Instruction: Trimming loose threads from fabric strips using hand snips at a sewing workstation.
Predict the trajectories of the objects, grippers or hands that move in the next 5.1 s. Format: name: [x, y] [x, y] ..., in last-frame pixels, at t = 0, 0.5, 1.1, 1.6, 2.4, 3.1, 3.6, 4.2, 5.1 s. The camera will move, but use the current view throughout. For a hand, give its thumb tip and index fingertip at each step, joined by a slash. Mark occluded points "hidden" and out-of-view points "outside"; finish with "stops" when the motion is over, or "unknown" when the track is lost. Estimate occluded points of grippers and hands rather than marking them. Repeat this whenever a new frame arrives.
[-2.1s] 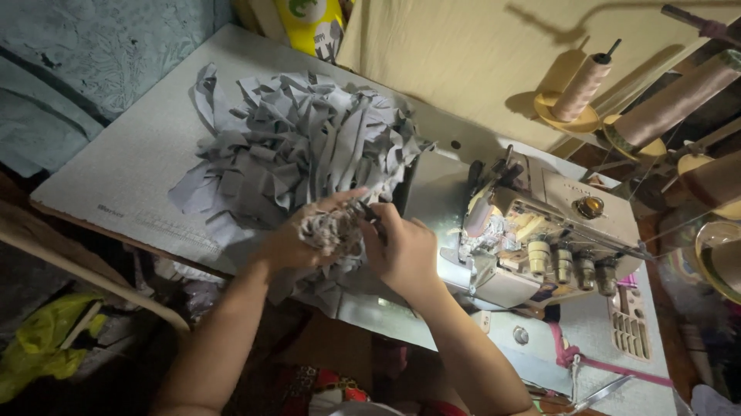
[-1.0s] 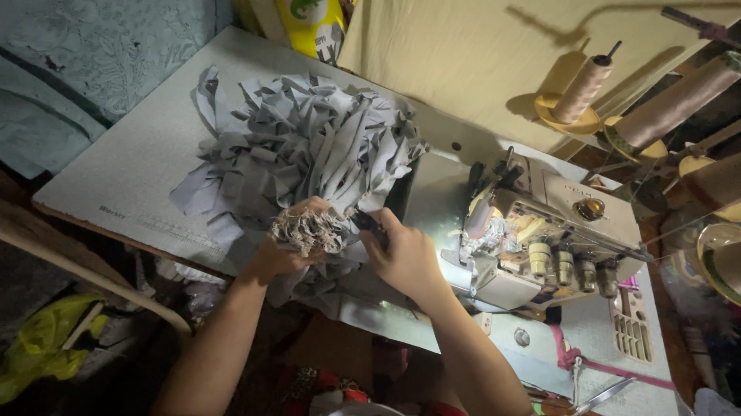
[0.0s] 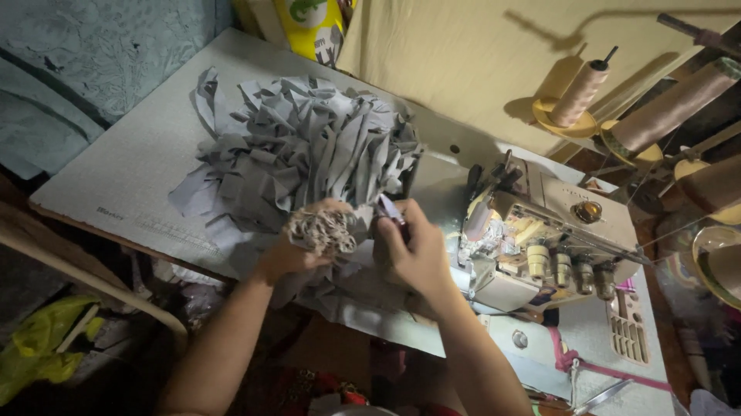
small thread snips: [390, 213] [376, 214] [387, 213] [364, 221] [367, 207] [359, 222] [360, 220] [365, 222] [350, 222]
thick bundle of grey fabric strips: [322, 229] [317, 236] [326, 229] [311, 241] [324, 232] [313, 241] [327, 232] [307, 240] [322, 231]
left hand: [356, 257]/[358, 222] [343, 258]/[348, 222] [352, 257]/[355, 216] [335, 252]/[328, 218] [343, 252]/[343, 198] [331, 258]/[331, 226] [347, 250]/[357, 215] [328, 251]/[331, 219] [345, 257]/[349, 219]
right hand: [380, 223]/[384, 218] [370, 223]/[379, 221] [381, 218]/[379, 217] [359, 234]/[365, 219] [362, 216]/[366, 209] [355, 234]/[359, 223] [355, 230]/[358, 219] [359, 236]/[365, 232] [348, 233]/[347, 222]

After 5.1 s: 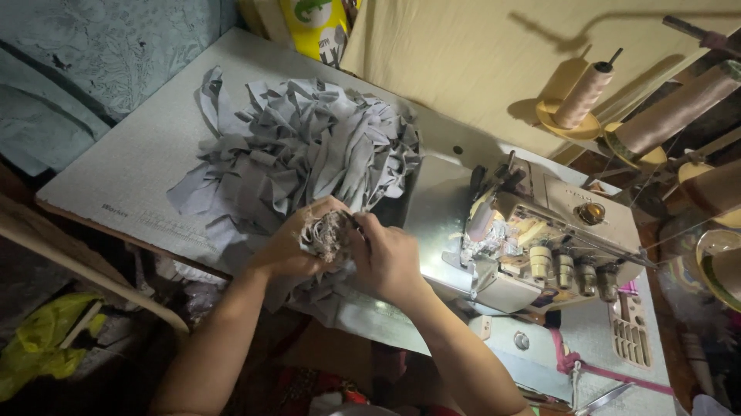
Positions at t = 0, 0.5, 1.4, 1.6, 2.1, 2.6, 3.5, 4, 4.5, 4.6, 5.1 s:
small thread snips: [354, 224] [363, 233] [380, 222] [369, 233] [362, 216] [358, 223] [369, 229] [380, 222] [380, 318] [405, 321] [369, 254]
thick bundle of grey fabric strips: [326, 233] [303, 242] [311, 234] [301, 237] [312, 238] [325, 237] [294, 242] [283, 197] [277, 204] [279, 208] [232, 201]
left hand: [349, 259]/[354, 221] [327, 254]/[323, 232] [330, 253]/[329, 221] [328, 254]/[326, 229] [330, 258]/[315, 248] [342, 260]/[346, 223] [325, 263]/[322, 230] [287, 222]/[294, 187] [282, 214]/[285, 177] [291, 211]/[292, 183] [310, 194]/[306, 193]
right hand: [352, 235]/[352, 224] [357, 244]/[361, 234] [367, 230]/[368, 223] [364, 246]/[368, 236] [358, 225]/[361, 218] [357, 233]/[356, 226] [366, 243]/[375, 227] [376, 232]/[385, 233] [367, 330]/[386, 316] [391, 327]/[409, 314] [355, 269]/[363, 257]

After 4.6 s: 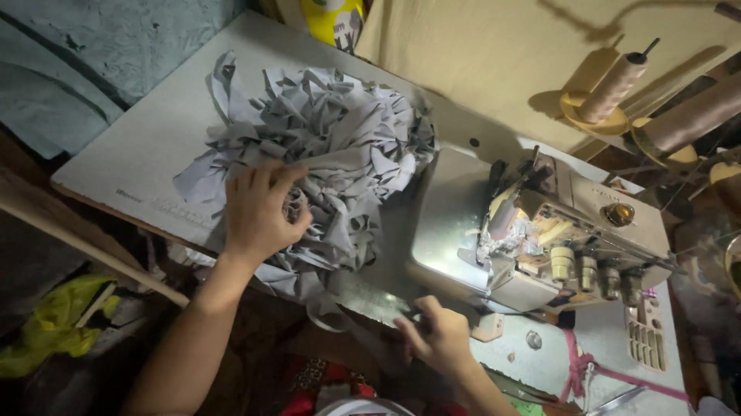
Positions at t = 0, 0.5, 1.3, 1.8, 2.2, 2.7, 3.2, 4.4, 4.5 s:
small thread snips: [413, 317] [380, 248] [369, 205] [366, 214] [367, 209] [359, 215] [352, 199] [389, 195] [391, 197]
thick bundle of grey fabric strips: [289, 199] [242, 191] stops
left hand: [301, 201]/[302, 173] [321, 185]/[317, 184] [343, 210]/[337, 192] [342, 199]/[337, 205] [336, 199]/[332, 208] [332, 199]/[330, 204] [346, 191]/[347, 179] [350, 184]/[354, 182] [346, 187]/[348, 186]
right hand: [399, 322]/[417, 309] [365, 263]/[374, 251] [363, 215]/[373, 204] [361, 227]/[369, 219] [361, 220]/[368, 212] [352, 226]/[364, 217] [350, 212]/[358, 203] [376, 196]/[381, 193] [379, 203]/[384, 200]

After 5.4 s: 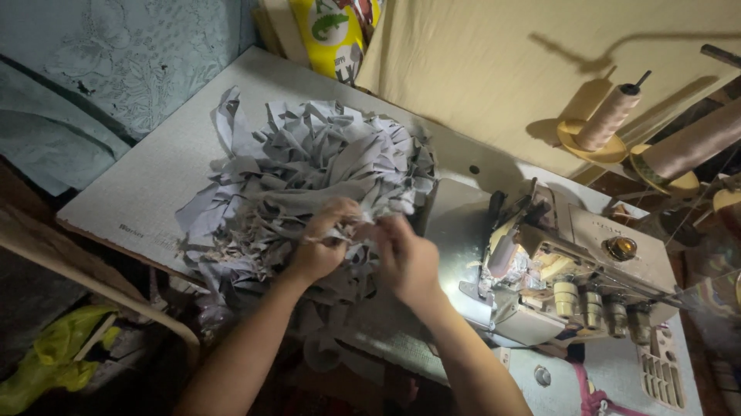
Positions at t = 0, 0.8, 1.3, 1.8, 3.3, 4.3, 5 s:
small thread snips: [383, 235] [381, 232] [402, 232] [377, 229] [375, 233] [373, 239] [387, 246]
small bundle of grey fabric strips: [342, 231] [339, 237] [335, 229] [323, 236] [351, 233] [332, 243] [330, 235]
left hand: [364, 232]/[364, 223] [359, 237]/[354, 228] [351, 213]/[351, 203] [352, 236]/[350, 231] [381, 256]/[373, 210] [366, 244]/[360, 211] [359, 227]/[358, 218]
right hand: [379, 235]/[381, 226] [370, 239]/[378, 233] [384, 230]/[389, 230] [371, 237]/[376, 227] [368, 243]/[376, 236] [364, 243]/[372, 238] [376, 250]/[386, 253]

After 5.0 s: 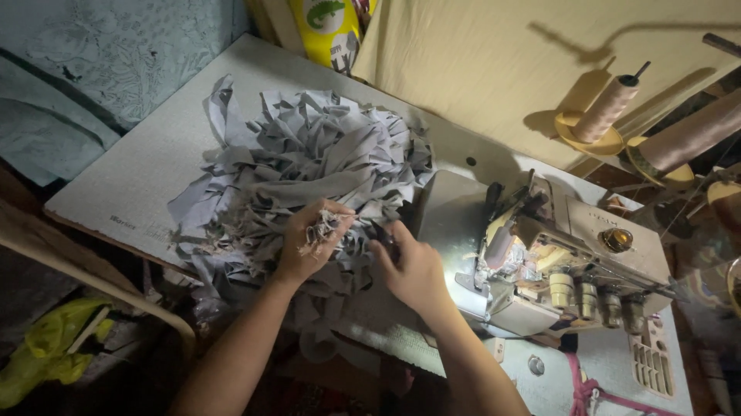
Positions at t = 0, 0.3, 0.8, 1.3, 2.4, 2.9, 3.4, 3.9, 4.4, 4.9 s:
small thread snips: [383, 238] [374, 225] [362, 218] [375, 234] [403, 219] [390, 221] [398, 229] [388, 246] [388, 229] [381, 226]
small bundle of grey fabric strips: [325, 228] [327, 234] [350, 220] [324, 229] [336, 218] [330, 221] [329, 215] [330, 224] [347, 226] [348, 228]
left hand: [355, 220]/[354, 210] [361, 223]/[359, 220] [368, 221]/[372, 214] [350, 221]/[338, 222] [361, 208]/[350, 221] [362, 223]/[344, 220] [354, 212]/[344, 211] [361, 219]/[351, 217] [367, 239]/[352, 221] [379, 229]/[377, 225]
right hand: [373, 243]/[382, 246] [371, 234]/[376, 227] [368, 228]/[370, 226] [368, 242]/[375, 238] [393, 230]/[399, 229] [381, 235]/[393, 220] [390, 239]/[402, 232] [377, 259]/[383, 258] [381, 240]/[390, 230] [381, 238]/[382, 232]

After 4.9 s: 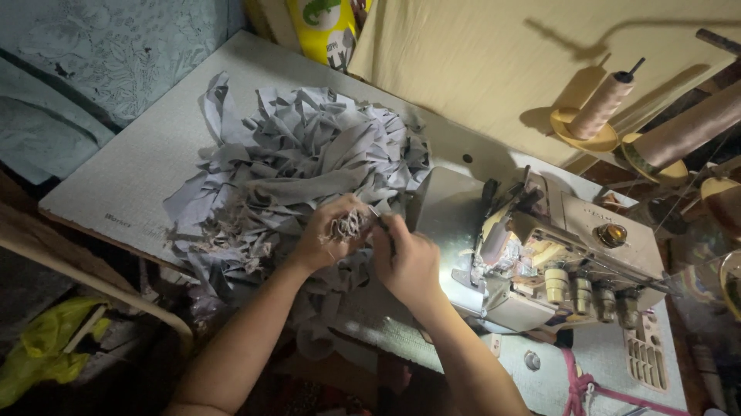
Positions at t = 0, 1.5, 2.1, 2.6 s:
small thread snips: [379, 220] [549, 388] outside outside
small bundle of grey fabric strips: [346, 223] [330, 271] [325, 276] [303, 272]
single long grey fabric strip: hidden hidden [386, 364] [595, 350]
left hand: [377, 224]/[375, 220] [340, 309]/[351, 288] [342, 306]/[346, 285] [296, 297]/[292, 243]
right hand: [379, 234]/[380, 227] [517, 378]/[526, 374] [422, 395]/[424, 399] outside

